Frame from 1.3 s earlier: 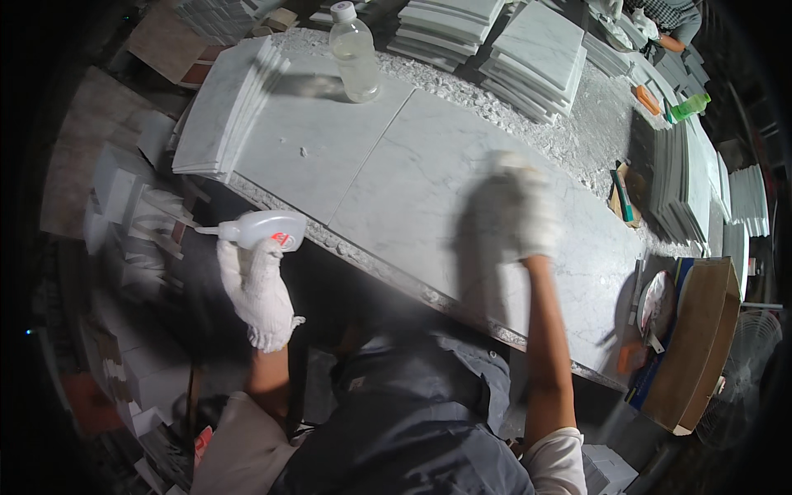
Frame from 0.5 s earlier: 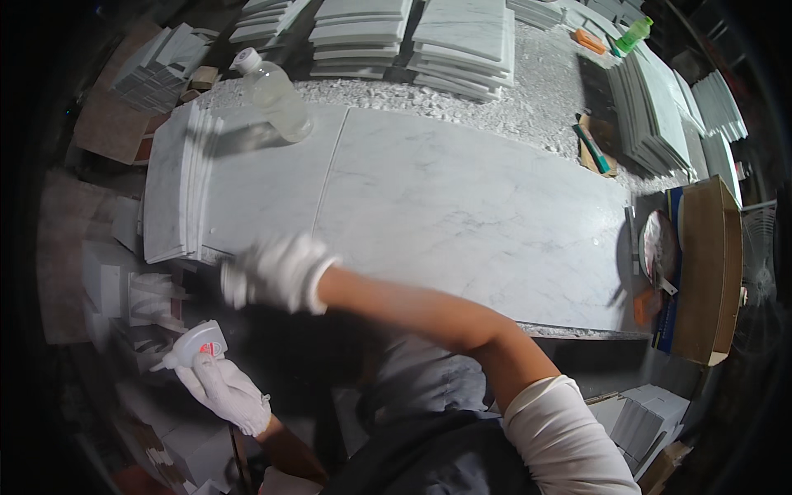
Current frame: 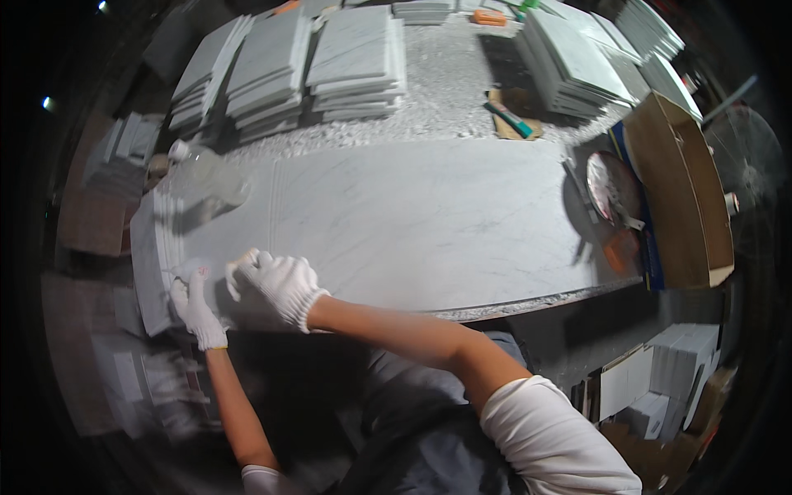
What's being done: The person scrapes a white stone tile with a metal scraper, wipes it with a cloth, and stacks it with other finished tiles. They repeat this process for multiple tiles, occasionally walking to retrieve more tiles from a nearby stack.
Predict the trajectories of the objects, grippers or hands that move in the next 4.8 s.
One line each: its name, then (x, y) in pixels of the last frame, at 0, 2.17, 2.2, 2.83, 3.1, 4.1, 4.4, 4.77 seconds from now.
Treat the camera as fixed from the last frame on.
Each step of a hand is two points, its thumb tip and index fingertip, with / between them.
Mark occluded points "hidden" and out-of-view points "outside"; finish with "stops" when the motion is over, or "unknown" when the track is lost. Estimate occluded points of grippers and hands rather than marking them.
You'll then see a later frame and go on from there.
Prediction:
small plastic squeeze bottle: (193, 273) (203, 248) (203, 248) (203, 248) (203, 248) (203, 248) hidden hidden
crumpled white cloth: (241, 275) (236, 250) stops
left hand: (193, 273)/(191, 270) (305, 284)/(297, 272) (308, 286)/(301, 274) (296, 308)/(291, 298) (313, 297)/(305, 288) (218, 383)/(222, 380) (187, 406)/(194, 405) (165, 376)/(173, 373)
right hand: (258, 299)/(246, 284) (612, 234)/(627, 215) (601, 239)/(616, 216) (466, 264)/(468, 245) (429, 340)/(416, 331) (226, 339)/(222, 318) (156, 291)/(149, 261) (159, 278)/(158, 256)

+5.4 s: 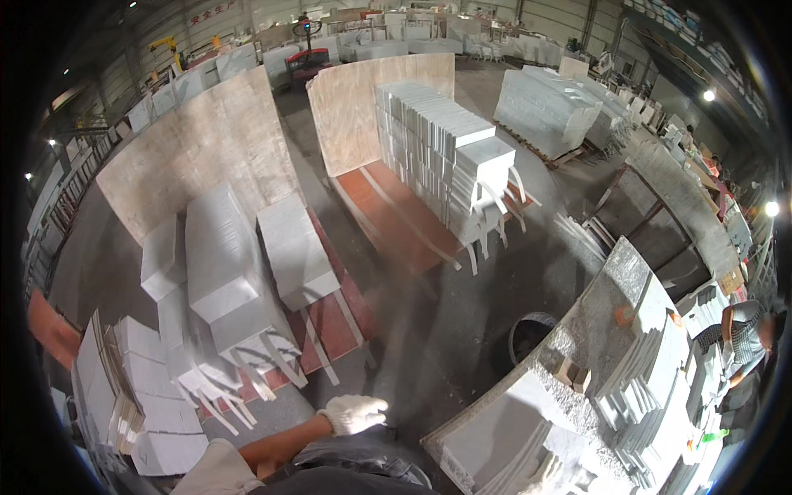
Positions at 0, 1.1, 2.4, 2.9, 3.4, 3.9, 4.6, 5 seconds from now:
stack of white marble tiles: (485, 153) (485, 153) (485, 153) (485, 156) (487, 158) (488, 162) (493, 164) (498, 170)
left hand: (383, 420)/(382, 410) (472, 277)/(470, 278) (474, 174)/(466, 183) (475, 166)/(465, 176) (474, 169)/(463, 179) (466, 171)/(460, 184) (474, 166)/(473, 179) (488, 178)/(486, 197)
right hand: (526, 461)/(539, 449) (490, 308)/(494, 305) (515, 161)/(521, 163) (503, 158)/(506, 162) (506, 162)/(507, 165) (506, 162)/(516, 170) (505, 161)/(506, 173) (500, 157)/(497, 167)

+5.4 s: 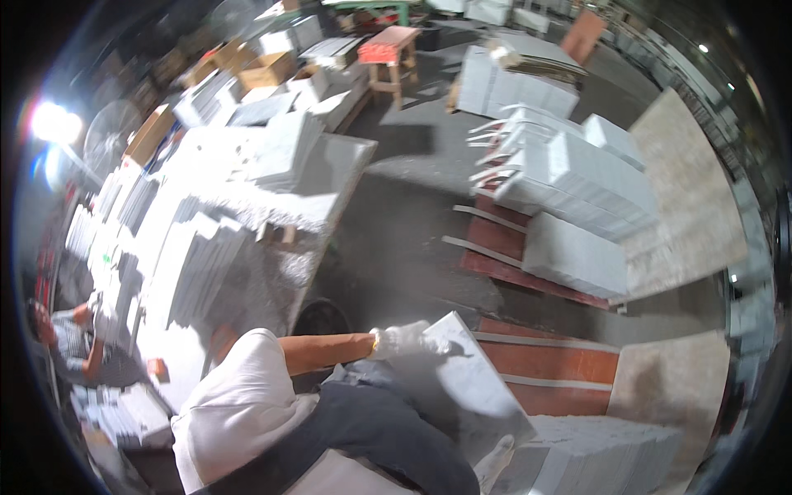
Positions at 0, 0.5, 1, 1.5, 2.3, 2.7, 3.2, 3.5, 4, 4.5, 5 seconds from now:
stack of white marble tiles: (463, 386) (402, 295) (407, 197) (350, 176) (331, 164) (324, 157) (326, 153) (327, 154) (320, 145) (324, 155) (332, 167)
left hand: (444, 350)/(440, 347) (354, 281)/(358, 284) (361, 209)/(358, 212) (337, 215)/(319, 213) (318, 207)/(291, 207) (300, 212)/(282, 215) (281, 200)/(282, 200) (280, 199)/(274, 207) (270, 189)/(273, 203) (265, 240)/(272, 231) (317, 211)/(291, 219)
right hand: (502, 424)/(502, 422) (471, 306)/(478, 306) (460, 187)/(455, 180) (384, 153)/(371, 144) (348, 140)/(334, 132) (335, 123)/(330, 137) (335, 123)/(331, 134) (336, 124)/(336, 139) (331, 108)/(330, 134) (332, 119)/(332, 134) (344, 139)/(346, 138)

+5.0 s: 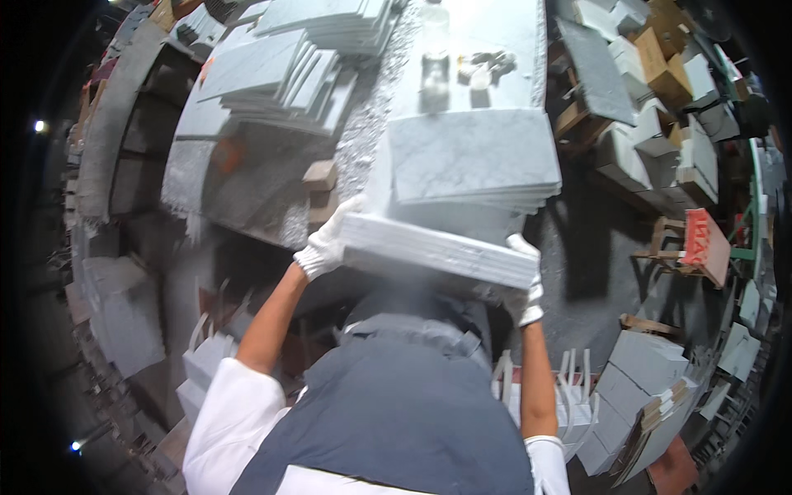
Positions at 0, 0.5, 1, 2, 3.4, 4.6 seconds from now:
stack of white marble tiles: (438, 254) (438, 252) (511, 289) (632, 182) outside outside
left hand: (365, 243)/(358, 200) (354, 228)/(361, 213) (427, 316)/(428, 276) (619, 165)/(591, 151) outside (502, 9)/(476, 23)
right hand: (502, 260)/(509, 259) (498, 262)/(506, 265) (534, 293)/(544, 265) (634, 221)/(629, 211) (566, 21)/(566, 37) (550, 16)/(552, 35)

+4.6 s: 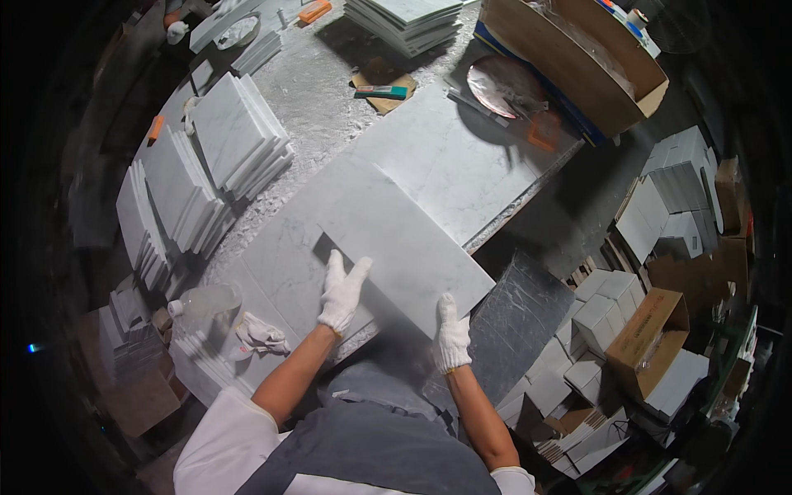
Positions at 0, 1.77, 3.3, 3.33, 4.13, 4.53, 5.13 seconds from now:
stack of white marble tiles: (398, 247) (396, 208) (396, 208) (396, 208) hidden hidden hidden
left hand: (365, 258)/(335, 249) (323, 469)/(317, 458) (198, 424)/(200, 413) (196, 421)/(198, 410) (137, 356)/(142, 351) (132, 339)/(137, 337) (126, 334)/(132, 332)
right hand: (445, 295)/(455, 297) (327, 420)/(331, 418) (224, 400)/(229, 404) (225, 401)/(230, 406) (142, 324)/(150, 323) (122, 294)/(127, 296) (118, 290)/(121, 287)

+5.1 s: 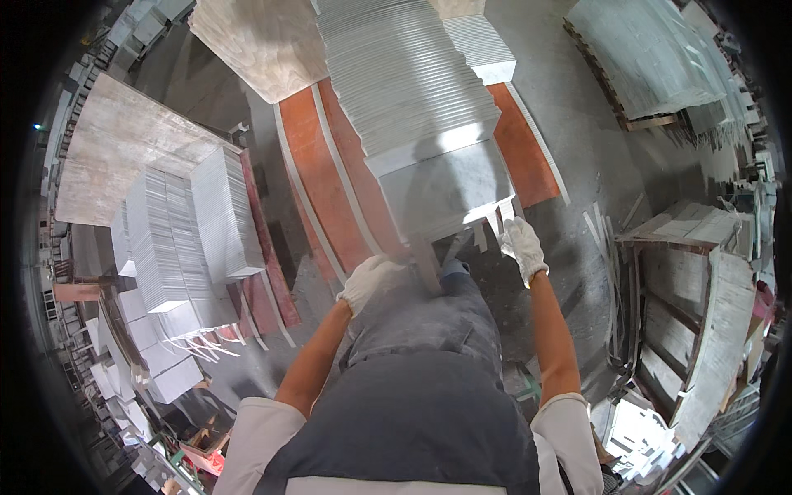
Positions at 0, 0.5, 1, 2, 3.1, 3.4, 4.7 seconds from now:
stack of white marble tiles: (447, 191) (447, 192) (446, 189) (447, 197) (437, 271) (412, 325) (302, 464)
left hand: (392, 271)/(394, 264) (410, 233)/(390, 224) (411, 213)/(404, 215) (411, 195)/(404, 208) (396, 307)/(401, 311) (387, 375)/(394, 375) (329, 483)/(338, 478)
right hand: (504, 224)/(505, 227) (498, 190)/(496, 191) (493, 175)/(502, 198) (520, 214)/(504, 196) (456, 197)/(456, 203) (405, 253)/(408, 245) (276, 441)/(271, 433)

